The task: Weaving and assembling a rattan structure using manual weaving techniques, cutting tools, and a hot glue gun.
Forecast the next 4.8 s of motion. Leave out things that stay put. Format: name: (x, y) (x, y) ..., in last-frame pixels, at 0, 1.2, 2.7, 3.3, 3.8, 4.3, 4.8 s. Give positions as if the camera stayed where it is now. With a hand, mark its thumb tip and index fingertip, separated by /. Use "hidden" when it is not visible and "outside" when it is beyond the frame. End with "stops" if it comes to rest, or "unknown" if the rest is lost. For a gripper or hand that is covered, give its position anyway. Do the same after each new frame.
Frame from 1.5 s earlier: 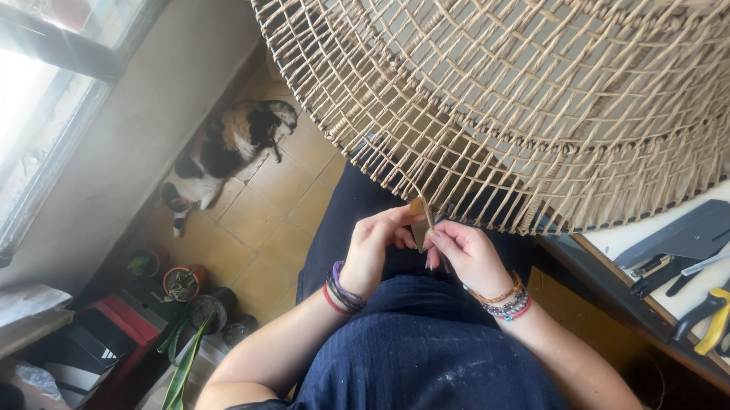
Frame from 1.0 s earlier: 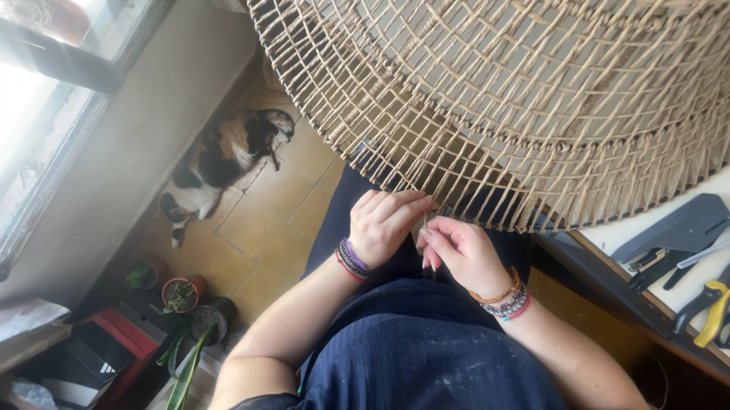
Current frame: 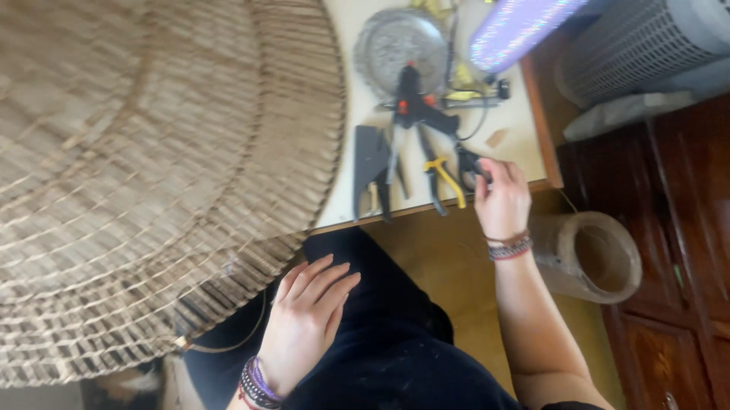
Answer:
black-handled scissors: (468, 162) (221, 340) (203, 296) (226, 310) (226, 305) (228, 302) (311, 278)
long rattan strand: (242, 339) (242, 339) (203, 388) (207, 388) (207, 390) (208, 389) (246, 397)
left hand: (343, 298)/(354, 276) (182, 357)/(173, 356) (135, 316)/(142, 316) (138, 316)/(149, 315) (129, 317)/(148, 316) (128, 316)/(150, 315) (156, 327)/(129, 323)
right hand: (482, 181)/(482, 164) (263, 340)/(249, 311) (235, 307)/(222, 277) (252, 324)/(248, 300) (249, 320)/(247, 298) (247, 320)/(245, 299) (327, 311)/(320, 280)

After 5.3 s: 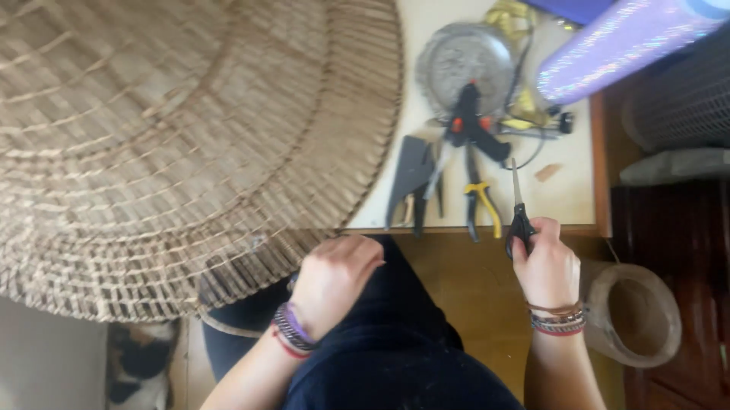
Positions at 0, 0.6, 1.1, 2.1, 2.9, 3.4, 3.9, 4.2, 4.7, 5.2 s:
black-handled scissors: (519, 214) (584, 181) (370, 321) (370, 321) (370, 321) (370, 321) (370, 321) hidden hidden hidden
black hot glue gun: (470, 121) (470, 121) (489, 118) (354, 271) (238, 345) (244, 350) (255, 311) (247, 293) (240, 285) (236, 275)
long rattan strand: (234, 330) (234, 330) (234, 330) (234, 330) (234, 330) (234, 330) (234, 330) (228, 345) (216, 372) (202, 374)
left hand: (382, 259)/(378, 258) (465, 141)/(471, 126) (445, 126)/(468, 103) (232, 318)/(208, 327) (252, 352)/(223, 350) (255, 338)/(242, 332) (137, 332)/(115, 310) (230, 313)/(199, 325) (191, 309)/(164, 313) (173, 303)/(164, 308)
right hand: (517, 242)/(535, 228) (576, 224)/(571, 199) (502, 150)/(515, 111) (373, 291)/(369, 277) (249, 348)/(270, 329) (256, 347)/(271, 316) (274, 318)/(303, 327) (273, 300)/(272, 298) (269, 293)/(264, 289) (264, 280)/(266, 281)

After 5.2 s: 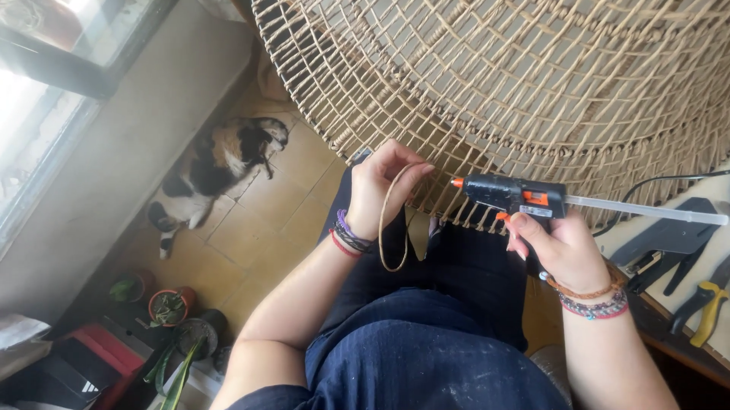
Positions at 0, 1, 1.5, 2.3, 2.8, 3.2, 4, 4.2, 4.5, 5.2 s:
black hot glue gun: (517, 196) (484, 190) (482, 188) (477, 192) (479, 187) (481, 194) (593, 234) (689, 260) outside outside
long rattan strand: (382, 245) (356, 239) (355, 238) (356, 238) (357, 238) (358, 238) (409, 253) (494, 270) (563, 289) (524, 231)
left hand: (429, 170)/(419, 167) (429, 161)/(425, 156) (430, 159)/(425, 155) (432, 154)/(426, 155) (433, 155)/(427, 156) (434, 154)/(427, 155) (442, 184)/(433, 178) (467, 201)/(475, 197) (515, 240)/(529, 232) (538, 297)/(549, 287)
right hand: (516, 219)/(512, 219) (486, 208)/(496, 209) (484, 207)/(494, 212) (474, 204)/(495, 196) (472, 203)/(497, 192) (471, 210)/(496, 198) (543, 252)/(572, 234) (618, 272)/(664, 258) (727, 265)/outside (495, 241)/(494, 227)

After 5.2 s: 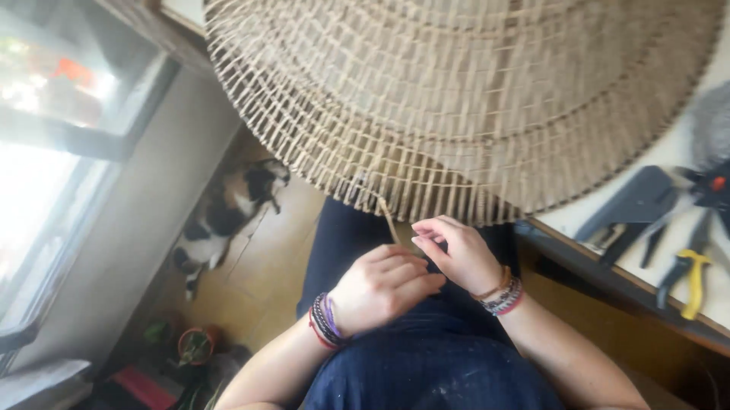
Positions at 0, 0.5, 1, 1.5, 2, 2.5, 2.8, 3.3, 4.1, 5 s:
long rattan strand: (391, 228) (383, 206) (377, 217) (376, 222) (380, 220) (379, 211) (381, 209) (382, 212) stops
left hand: (433, 286)/(439, 275) (360, 206)/(374, 199) (364, 205)/(370, 204) (370, 211)/(368, 212) (377, 228)/(372, 211) (381, 203)/(375, 203) (376, 204)/(372, 203) (378, 208)/(373, 206) stops
right hand: (418, 242)/(417, 229) (391, 219)/(386, 220) (388, 227)/(386, 226) (384, 232)/(381, 226) (391, 226)/(390, 227) (388, 214)/(387, 227) (390, 211)/(389, 227) (392, 213)/(394, 231) (395, 218)/(392, 228) (399, 220)/(394, 229)

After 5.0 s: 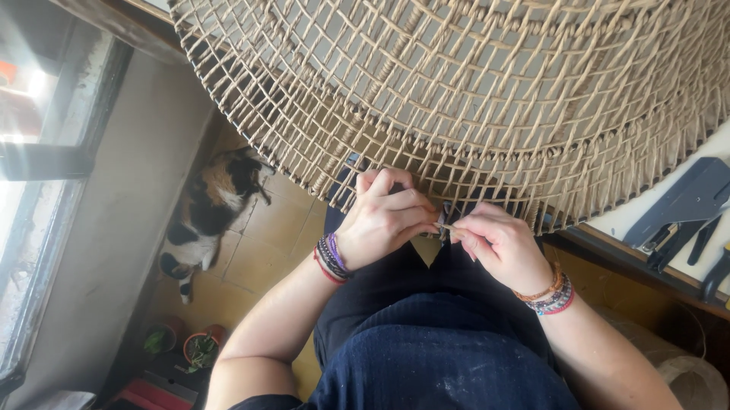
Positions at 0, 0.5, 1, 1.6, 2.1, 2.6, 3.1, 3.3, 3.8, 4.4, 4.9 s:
woven rattan lampshade: (456, 91) (456, 91) (456, 91) (456, 91) (456, 91) (462, 76) (484, 61) stops
long rattan strand: (446, 227) (454, 225) (512, 228) (500, 227) (437, 212) (429, 211) (443, 215) (496, 225) (509, 277) (513, 304) (531, 265)
left hand: (445, 229)/(434, 221) (460, 220)/(449, 217) (473, 218)/(477, 212) (479, 222)/(484, 216) (336, 218)/(358, 217) (328, 199)/(354, 199) (301, 200)/(256, 184) (480, 282)/(492, 245) (421, 280)/(417, 271) (490, 318)/(506, 294) (432, 244)/(433, 249)
right hand: (460, 229)/(452, 238) (464, 225)/(454, 235) (625, 218)/(655, 195) (525, 227)/(526, 203) (479, 216)/(479, 218) (465, 221)/(469, 216) (485, 222)/(486, 221) (491, 260)/(494, 256) (610, 301)/(615, 296) (521, 299)/(521, 296) (596, 287)/(594, 277)

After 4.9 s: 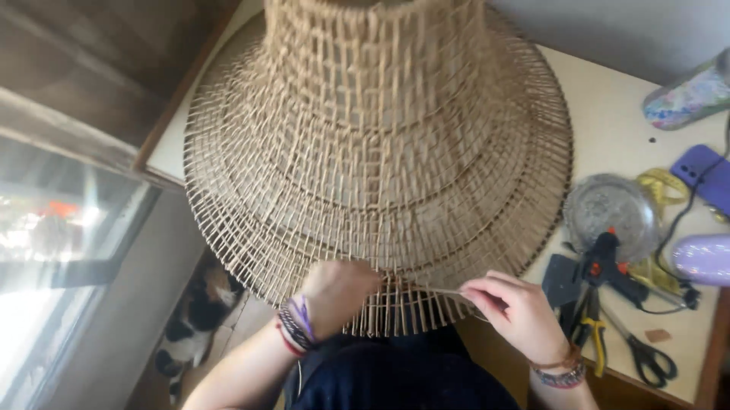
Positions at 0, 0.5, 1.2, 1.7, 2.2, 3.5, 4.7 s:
woven rattan lampshade: (376, 154) (376, 154) (404, 126) (404, 141) stops
long rattan strand: (428, 288) (437, 254) (433, 280) (428, 315) (436, 290) (448, 298) (464, 333)
left hand: (360, 279)/(362, 285) (367, 243)/(383, 228) (304, 250)/(322, 218) (410, 319)/(431, 304) (350, 283)/(369, 257) (370, 279)/(372, 273) (431, 324)/(457, 325)
right hand: (469, 298)/(466, 290) (472, 276)/(469, 266) (486, 298)/(490, 285) (441, 322)/(444, 314) (501, 319)/(504, 312) (515, 330)/(519, 319) (486, 339)/(494, 345)

